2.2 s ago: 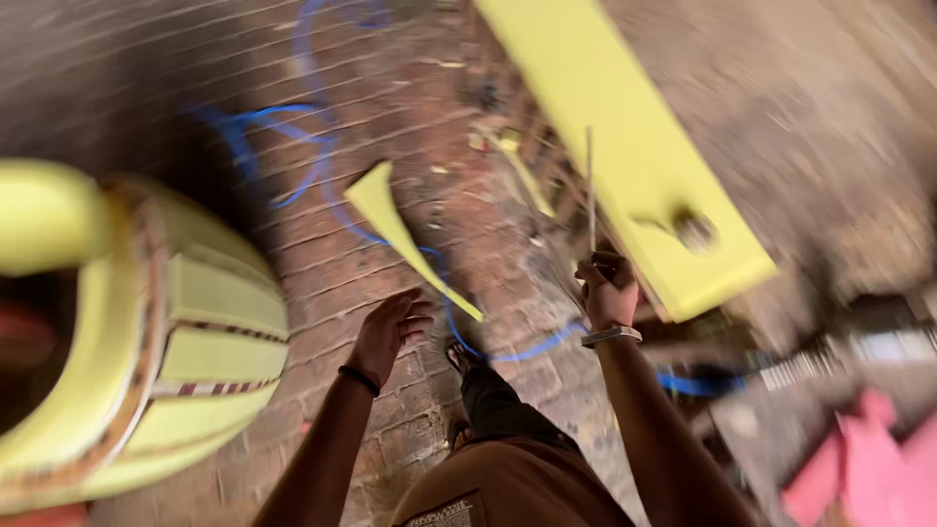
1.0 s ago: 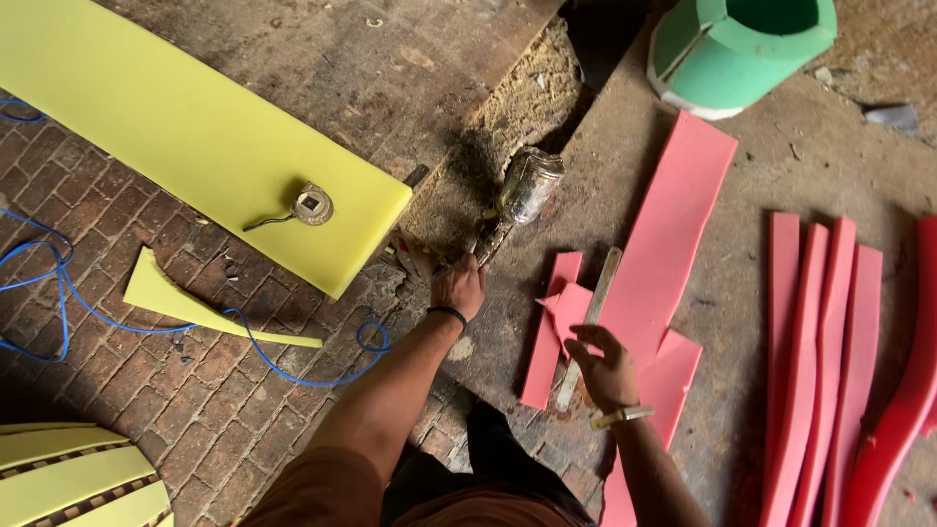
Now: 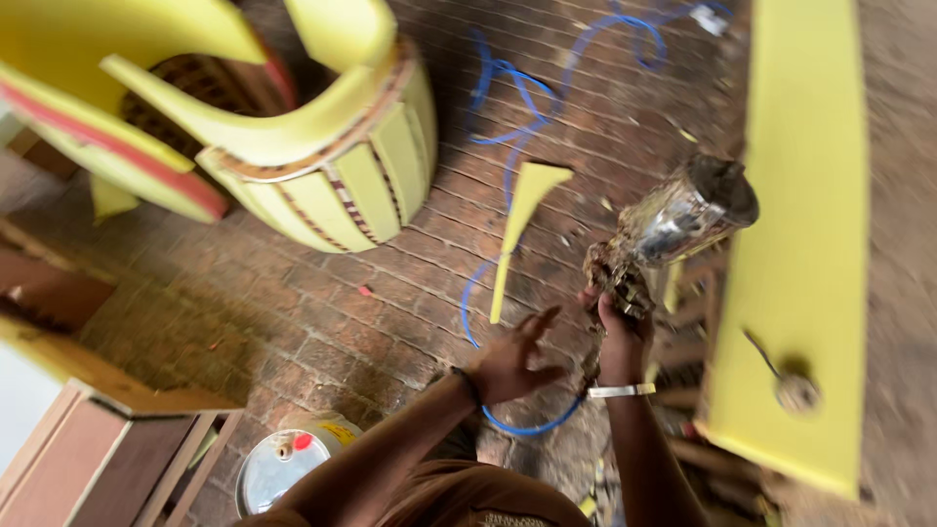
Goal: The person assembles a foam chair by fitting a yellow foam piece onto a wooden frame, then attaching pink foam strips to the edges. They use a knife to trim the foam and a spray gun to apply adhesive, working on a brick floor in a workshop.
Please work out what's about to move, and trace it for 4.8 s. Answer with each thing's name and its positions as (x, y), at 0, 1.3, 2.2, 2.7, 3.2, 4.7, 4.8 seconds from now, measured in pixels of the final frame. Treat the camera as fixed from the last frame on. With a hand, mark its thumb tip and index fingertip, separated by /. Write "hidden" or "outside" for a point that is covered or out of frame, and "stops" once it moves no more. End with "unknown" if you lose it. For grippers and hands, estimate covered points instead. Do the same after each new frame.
metal adhesive spray gun: (674, 222) (351, 68) (269, 96) (223, 87) (180, 63) (317, 171) (339, 180)
wooden chair frame with yellow foam: (315, 139) (315, 139) (315, 139) (315, 139) (315, 139) (285, 102) (316, 119)
left hand: (555, 372)/(549, 307) (295, 172)/(291, 169) (200, 207)/(203, 205) (166, 220)/(171, 219) (130, 213)/(137, 212) (246, 155)/(259, 127) (267, 175)/(275, 161)
right hand: (605, 294)/(611, 275) (364, 125)/(367, 128) (284, 147)/(290, 143) (239, 141)/(246, 130) (198, 121)/(205, 114) (267, 205)/(290, 202) (285, 215)/(307, 213)

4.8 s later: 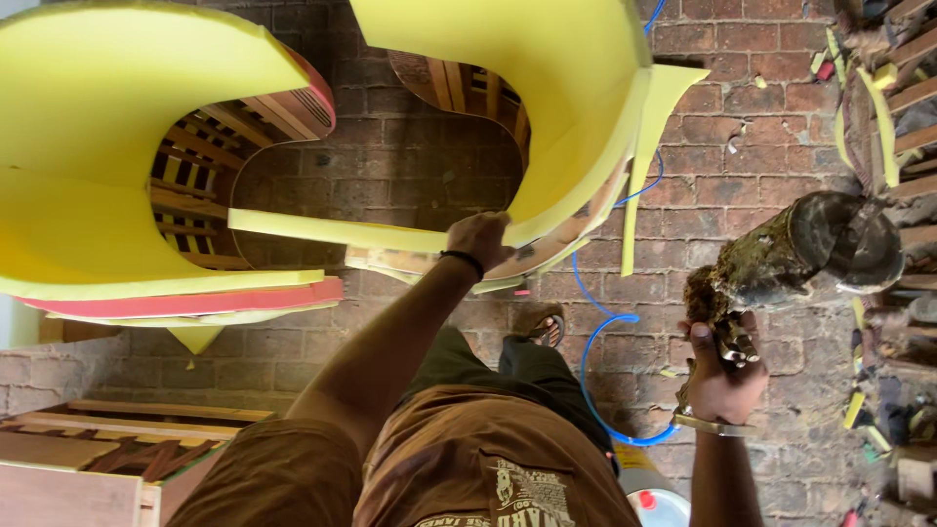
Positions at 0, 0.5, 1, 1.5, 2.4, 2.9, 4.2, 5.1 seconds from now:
metal adhesive spray gun: (788, 256) (850, 242) (936, 306) (767, 300) (555, 426) (486, 435) (463, 467) (736, 460)
wooden chair frame with yellow foam: (549, 146) (530, 135) (576, 107) (573, 125) (541, 178) (521, 187) (539, 166) (562, 124)
left hand: (514, 251)/(508, 226) (516, 236)/(503, 229) (627, 204)/(610, 194) (542, 280)/(549, 251) (430, 318)/(438, 290) (427, 320)/(439, 295) (428, 321)/(443, 298) (531, 297)/(525, 269)
right hand: (699, 328)/(718, 310) (757, 303)/(774, 286) (810, 359)/(832, 340) (691, 363)/(711, 345) (481, 457)/(514, 448) (416, 456)/(450, 455) (388, 457)/(422, 466) (632, 484)/(651, 466)

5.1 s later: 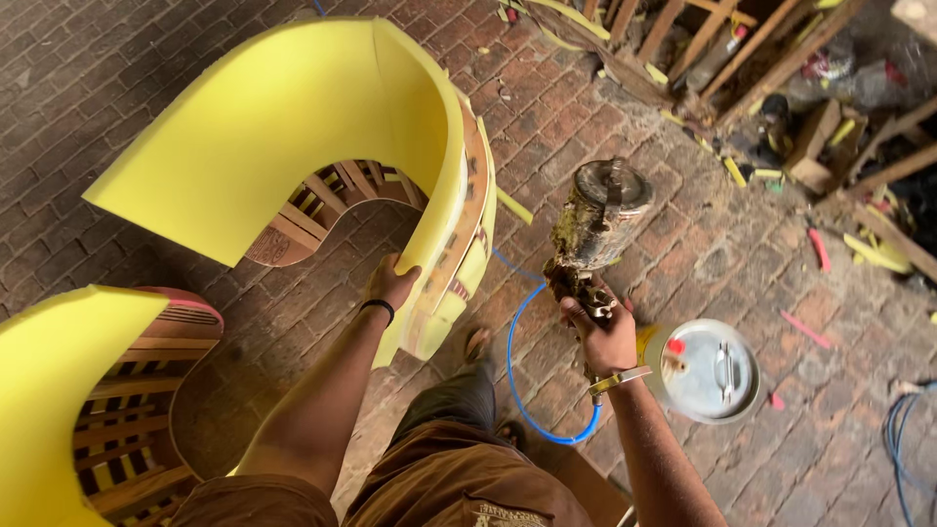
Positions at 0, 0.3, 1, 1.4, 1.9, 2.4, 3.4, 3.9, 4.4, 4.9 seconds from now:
metal adhesive spray gun: (600, 222) (583, 111) outside outside outside outside outside (20, 9) outside outside
wooden chair frame with yellow foam: (359, 161) (352, 129) (323, 123) (317, 129) (341, 176) (339, 184) (344, 207) (332, 208) (329, 205) (324, 201)
left hand: (420, 266)/(404, 256) (433, 168)/(422, 176) (413, 125)/(414, 140) (382, 125)/(388, 146) (344, 107)/(363, 124) (335, 91)/(341, 117) (260, 102)/(288, 117) (234, 95)/(261, 112) (167, 138)/(198, 154) (115, 171)/(161, 194)
right hand: (567, 299)/(575, 282) (572, 188)/(581, 176) outside outside outside outside outside outside (23, 22)/(30, 34) outside

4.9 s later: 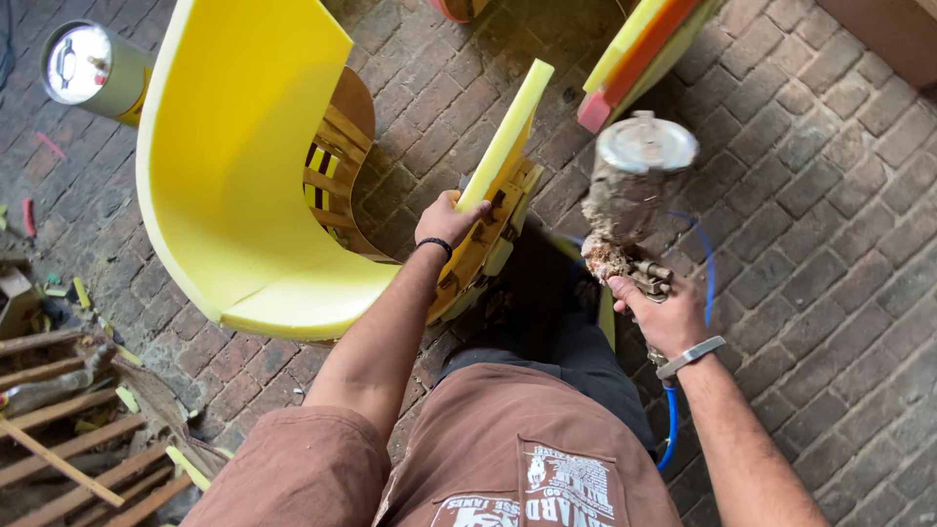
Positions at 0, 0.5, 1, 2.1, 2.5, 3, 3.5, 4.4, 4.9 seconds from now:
metal adhesive spray gun: (632, 190) (650, 75) (637, 52) (563, 93) (458, 180) (271, 321) (99, 327) outside outside
wooden chair frame with yellow foam: (300, 205) (302, 200) (309, 204) (322, 228) (294, 208) stops
left hand: (491, 204)/(462, 196) (459, 157)/(436, 171) (441, 159)/(421, 180) (420, 241)/(401, 232) (390, 368)/(372, 363) (371, 521)/(363, 514) (246, 500)/(243, 491) outside outside
right hand: (614, 280)/(618, 278) (653, 161)/(653, 140) (642, 128)/(641, 110) (592, 169)/(580, 151) (513, 239)/(497, 217) (364, 346)/(347, 316) (210, 351)/(204, 314) outside outside

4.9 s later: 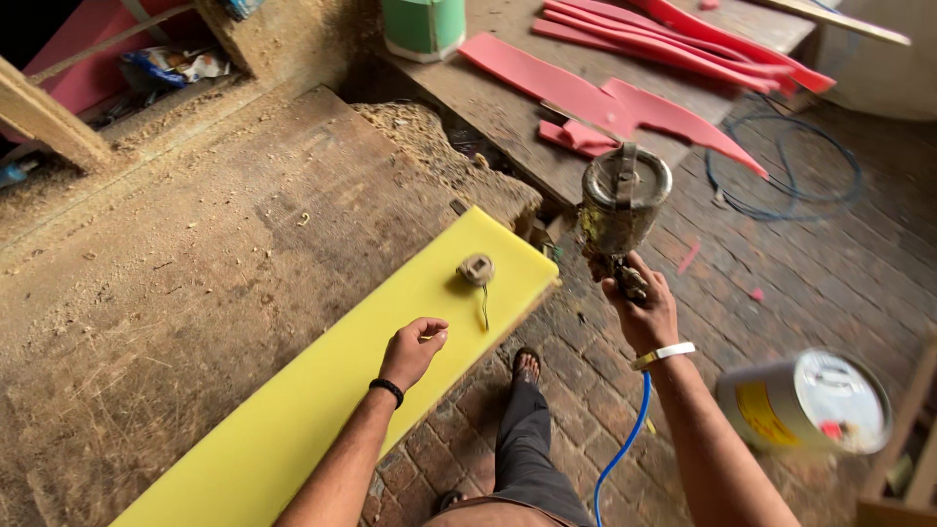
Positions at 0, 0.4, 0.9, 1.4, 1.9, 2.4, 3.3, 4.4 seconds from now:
metal adhesive spray gun: (621, 208) (502, 92) (480, 135) (490, 159) stops
round tape measure: (476, 269) (476, 269) (469, 275) (472, 278) (479, 309) (474, 309) (531, 241) (567, 173)
left hand: (443, 334)/(444, 328) (490, 267)/(467, 247) (488, 300)/(476, 273) (493, 300)/(484, 274) (494, 319)/(482, 286) (486, 316)/(476, 286) (544, 246)/(530, 226) (574, 175)/(555, 170)
right hand: (605, 284)/(632, 254) (514, 167)/(519, 144) (497, 203)/(501, 175) (569, 259)/(578, 239) (669, 475)/(708, 477) outside (709, 325)/(717, 321) (704, 131)/(706, 128)

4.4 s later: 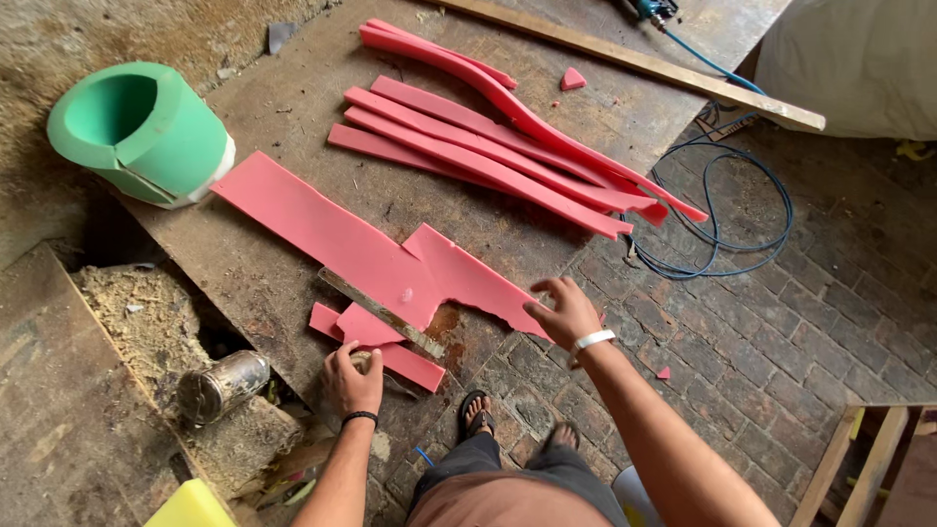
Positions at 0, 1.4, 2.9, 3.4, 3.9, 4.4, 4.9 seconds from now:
round tape measure: (359, 360) (310, 403) hidden hidden hidden hidden hidden
long pink foam strip: (483, 167) (367, 324) outside outside outside outside outside
left hand: (377, 351)/(354, 342) (423, 471)/(434, 496) outside outside outside outside outside
right hand: (525, 307)/(536, 291) (402, 462)/(403, 463) outside outside outside outside outside

